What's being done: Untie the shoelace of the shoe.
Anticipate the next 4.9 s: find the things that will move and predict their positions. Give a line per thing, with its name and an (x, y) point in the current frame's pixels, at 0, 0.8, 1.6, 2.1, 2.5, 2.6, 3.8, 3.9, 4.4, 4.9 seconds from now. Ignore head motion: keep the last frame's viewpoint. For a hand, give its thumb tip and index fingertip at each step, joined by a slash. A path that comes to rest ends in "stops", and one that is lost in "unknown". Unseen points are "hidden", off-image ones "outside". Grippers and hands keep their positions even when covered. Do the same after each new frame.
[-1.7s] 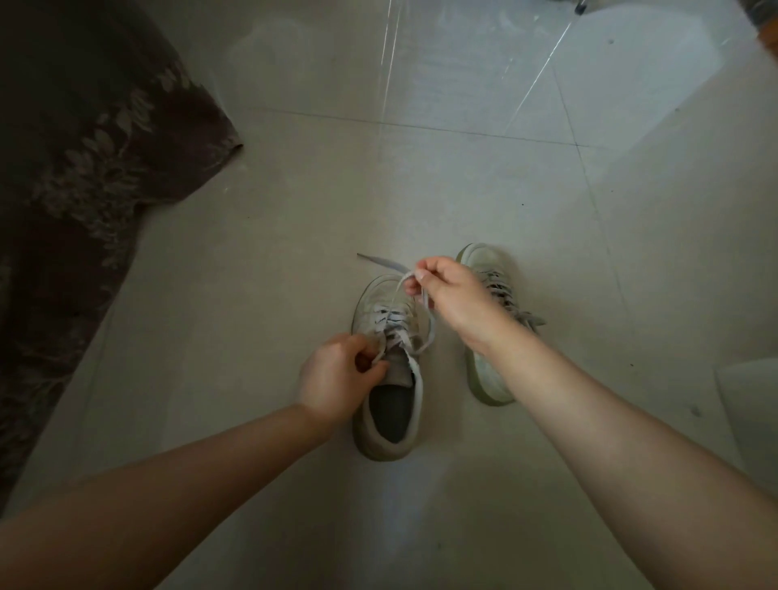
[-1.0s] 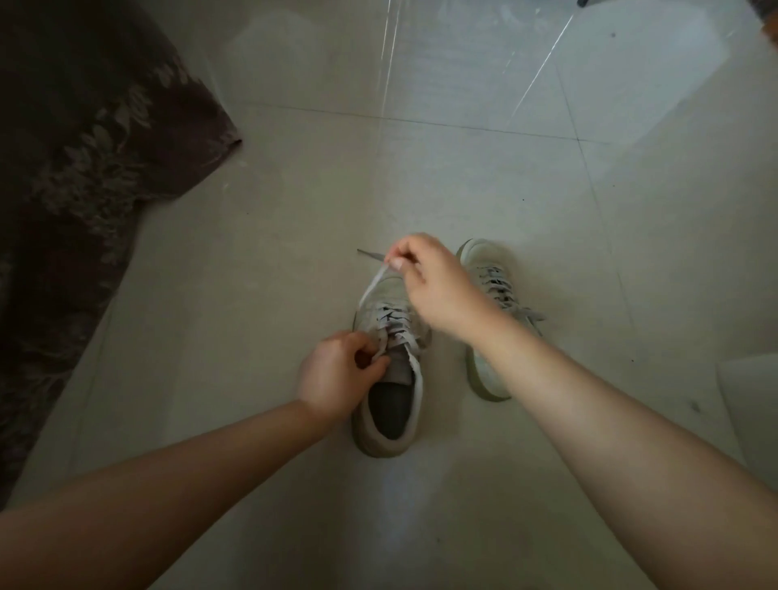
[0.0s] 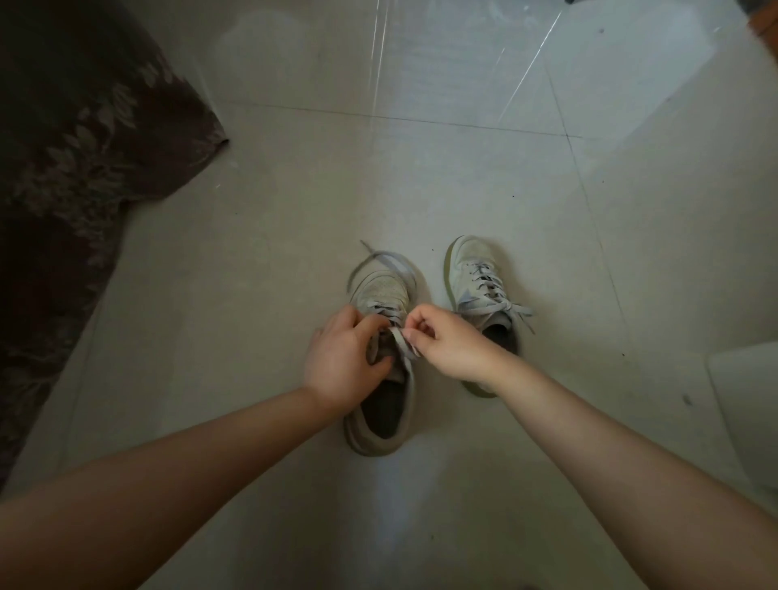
grey shoelace: (393, 315) (370, 308) (336, 307) (358, 320) (375, 320) (379, 324) (383, 327) (387, 327) (392, 332) (392, 334)
left hand: (387, 357)/(383, 324) (335, 285)/(337, 309) (394, 361)/(379, 319) (367, 352)/(360, 317) (369, 353)/(361, 311) (372, 353)/(363, 312) (373, 359)/(369, 328) (371, 358)/(367, 325) (375, 357)/(371, 326) (410, 366)/(392, 376)
right hand: (402, 330)/(402, 334) (432, 291)/(435, 289) (390, 331)/(389, 324) (388, 348)/(394, 345) (399, 319)/(427, 334) (393, 342)/(421, 356) (391, 339)/(396, 339) (408, 302)/(407, 308) (443, 310)/(440, 315) (406, 345)/(411, 350)

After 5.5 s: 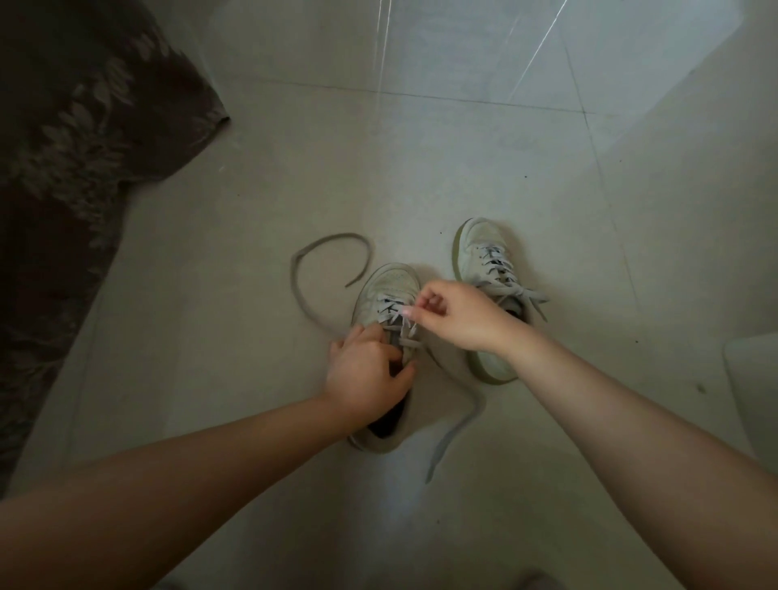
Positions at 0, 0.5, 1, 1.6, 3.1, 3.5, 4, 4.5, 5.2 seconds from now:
grey shoelace: (397, 317) (401, 317) (401, 313) (400, 311) (391, 303) (389, 301) (382, 302) (385, 299) (397, 298)
left hand: (415, 358)/(398, 373) (416, 361)/(398, 379) (418, 361)/(397, 376) (419, 364)/(397, 371) (423, 366)/(396, 368) (421, 353)/(400, 357) (398, 349)/(384, 364) (400, 353)/(385, 366) (402, 353)/(392, 362)
right hand: (401, 311)/(417, 316) (429, 281)/(433, 284) (434, 278)/(443, 294) (434, 288)/(433, 304) (445, 277)/(445, 282) (422, 297)/(425, 298) (401, 294)/(404, 294) (415, 286)/(426, 293) (401, 320)/(418, 332)

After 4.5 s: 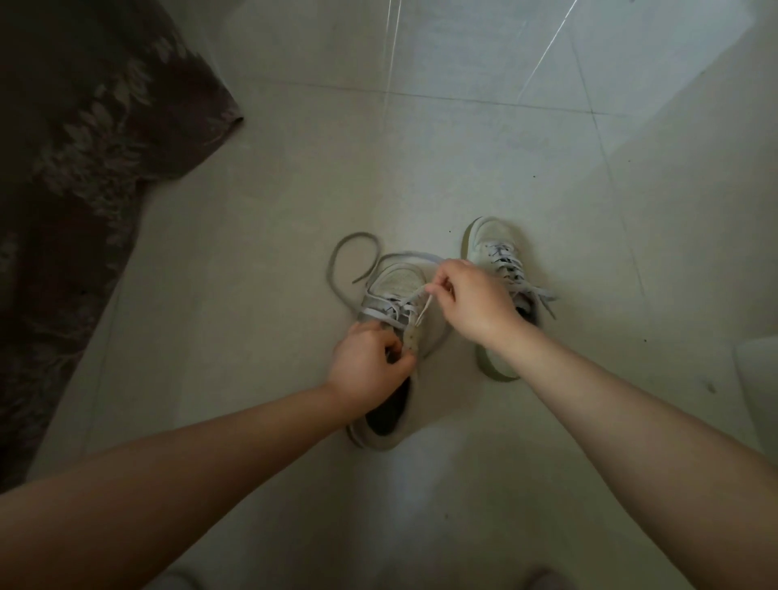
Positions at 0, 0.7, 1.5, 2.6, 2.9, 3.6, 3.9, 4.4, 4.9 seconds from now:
off-white sneaker: (388, 355) (391, 354) (389, 354) (390, 351) (388, 353) (387, 354) (390, 357) (397, 364) (400, 375)
grey shoelace: (395, 296) (407, 295) (412, 289) (418, 282) (418, 281) (411, 280) (413, 284) (408, 288) (401, 301)
left hand: (410, 349)/(395, 361) (412, 349)/(402, 357) (410, 346)/(397, 357) (411, 347)/(400, 357) (412, 346)/(399, 356) (378, 311)/(377, 309) (382, 307)/(379, 306) (385, 315)/(382, 323) (375, 332)/(379, 311)
right hand: (425, 283)/(436, 290) (411, 316)/(427, 328) (461, 258)/(459, 272) (413, 303)/(423, 318) (486, 247)/(483, 262) (383, 336)/(403, 324) (383, 340)/(400, 357) (384, 352)/(402, 362) (382, 372)/(407, 389)

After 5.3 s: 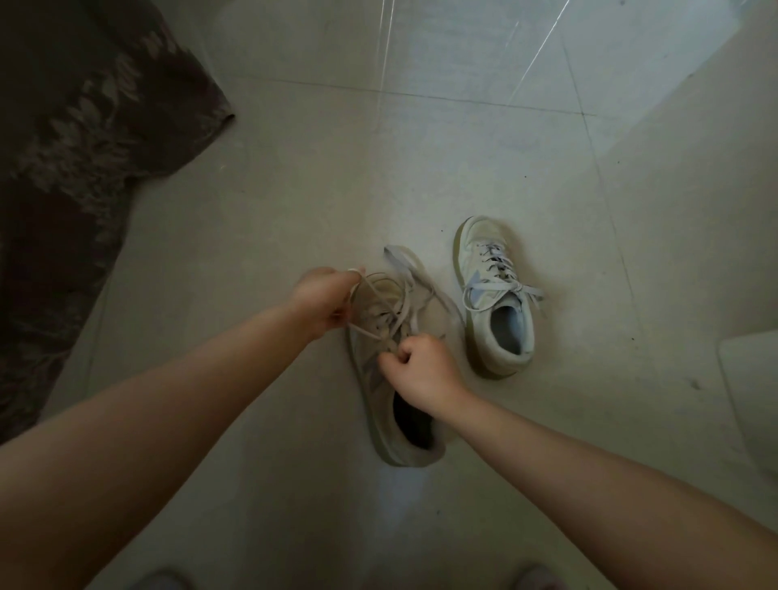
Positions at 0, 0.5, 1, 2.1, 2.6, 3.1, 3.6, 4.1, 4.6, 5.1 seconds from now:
off-white sneaker: (394, 369) (396, 367) (397, 368) (399, 368) (398, 372) (402, 374) (395, 381) (390, 380) stops
grey shoelace: (395, 300) (400, 298) (398, 297) (395, 306) (385, 307) (387, 311) (379, 320) (381, 318) (389, 320) (397, 322)
left hand: (363, 269)/(350, 283) (376, 338)/(372, 327) (324, 311)/(327, 306) (359, 329)/(361, 312) (316, 295)/(312, 285) (405, 342)/(379, 349) (412, 358)/(398, 363) (402, 355)/(390, 360) (404, 359)/(392, 367) (405, 358)/(390, 366)
right hand: (382, 355)/(408, 374) (388, 350)/(406, 370) (391, 351)/(412, 373) (389, 354)/(412, 375) (391, 347)/(408, 375) (416, 319)/(416, 323) (406, 317)/(402, 321) (403, 317)/(405, 322) (403, 328)/(408, 333) (405, 329)/(410, 336)

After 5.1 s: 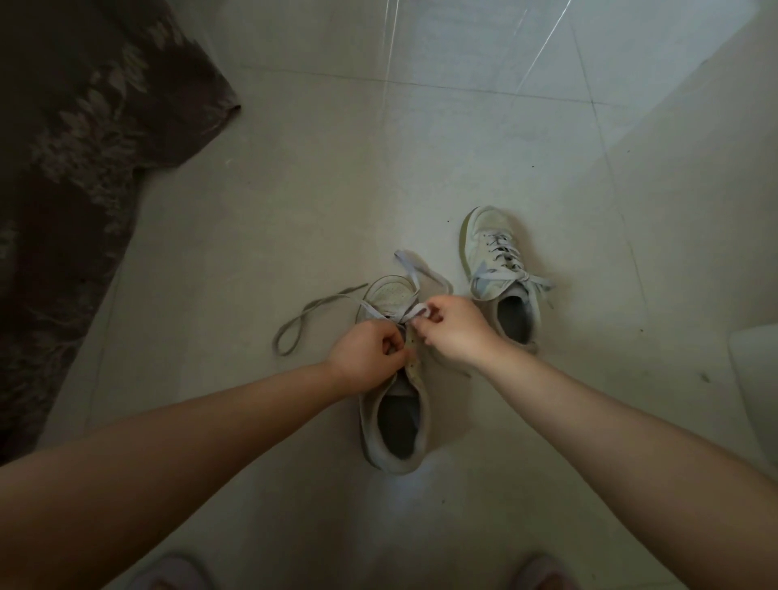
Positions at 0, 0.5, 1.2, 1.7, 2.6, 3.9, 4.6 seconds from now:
grey shoelace: (404, 311) (408, 311) (417, 309) (420, 299) (422, 298) (417, 294) (413, 293)
left hand: (411, 348)/(396, 355) (412, 349)/(397, 354) (414, 347)/(397, 353) (415, 347)/(399, 352) (412, 345)/(395, 351) (386, 324)/(373, 324) (378, 305)/(380, 296)
right hand: (411, 319)/(416, 326) (412, 309)/(414, 319) (432, 309)/(428, 308) (420, 320)/(428, 337) (458, 267)/(456, 279) (394, 327)/(418, 322) (384, 335)/(394, 335)

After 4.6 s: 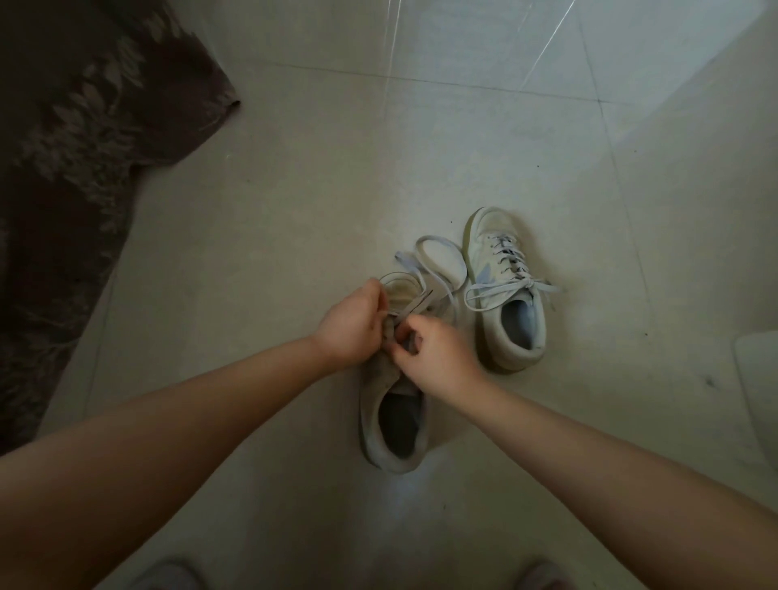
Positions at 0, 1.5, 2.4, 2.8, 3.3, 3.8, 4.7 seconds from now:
grey shoelace: (416, 296) (408, 292) (406, 304) (406, 305) (405, 308) (397, 308) (388, 308)
left hand: (380, 308)/(382, 299) (365, 285)/(357, 294) (376, 305)/(356, 322) (357, 291)/(354, 300) (395, 316)/(385, 333) (346, 295)/(347, 297) (355, 276)/(345, 303)
right hand: (386, 339)/(396, 339) (384, 338)/(397, 347) (391, 341)/(402, 349) stops

